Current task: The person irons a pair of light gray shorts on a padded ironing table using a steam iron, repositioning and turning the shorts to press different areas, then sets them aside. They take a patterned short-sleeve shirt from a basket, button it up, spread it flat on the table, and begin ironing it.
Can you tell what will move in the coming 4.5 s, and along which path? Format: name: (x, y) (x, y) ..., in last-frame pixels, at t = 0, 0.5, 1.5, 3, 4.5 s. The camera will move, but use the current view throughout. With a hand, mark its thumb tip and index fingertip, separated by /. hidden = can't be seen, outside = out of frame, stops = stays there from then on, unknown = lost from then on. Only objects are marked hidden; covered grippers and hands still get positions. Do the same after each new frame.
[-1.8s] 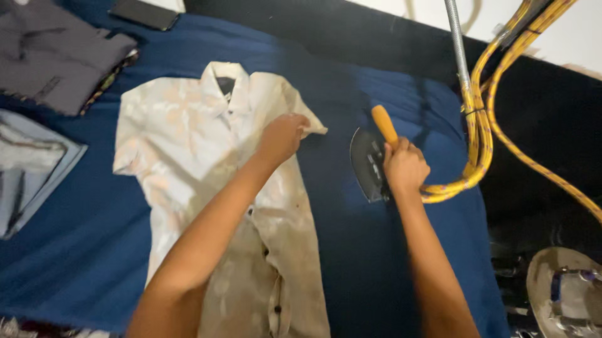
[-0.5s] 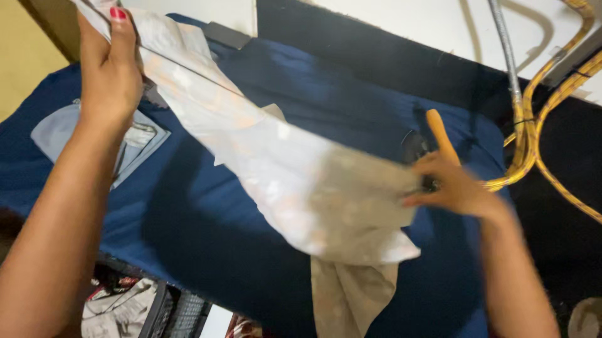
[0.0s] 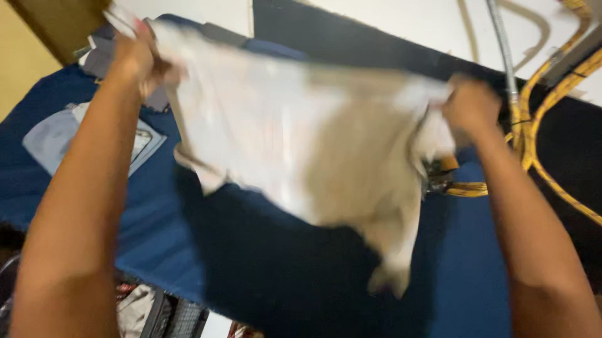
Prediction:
cream patterned short-sleeve shirt: (296, 146) (299, 47) (287, 186) (277, 196) (274, 170)
steam iron with wooden handle: (440, 171) (440, 171) (440, 171) (439, 150) (439, 137)
left hand: (149, 13)/(151, 13) outside (110, 247)/(84, 237) (367, 238)/(364, 201) (269, 117)/(259, 93)
right hand: (432, 106)/(455, 95) (497, 123)/(547, 109) (436, 321)/(399, 292) (442, 147)/(454, 127) (306, 124)/(307, 102)

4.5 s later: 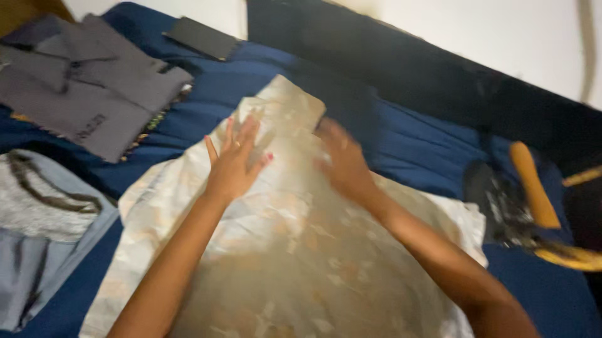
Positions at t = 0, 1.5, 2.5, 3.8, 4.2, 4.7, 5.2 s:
cream patterned short-sleeve shirt: (282, 249) (282, 272) stops
steam iron with wooden handle: (508, 202) (460, 330) outside outside outside (437, 290) (380, 247)
left hand: (270, 158)/(256, 123) (355, 287)/(338, 244) (280, 272)/(258, 229) outside (266, 262)/(245, 220) (241, 262)/(220, 224) (230, 245)/(220, 227)
right hand: (318, 164)/(319, 135) (459, 301)/(464, 281) outside outside outside/(487, 321) (439, 259)/(442, 236) (387, 216)/(393, 197)

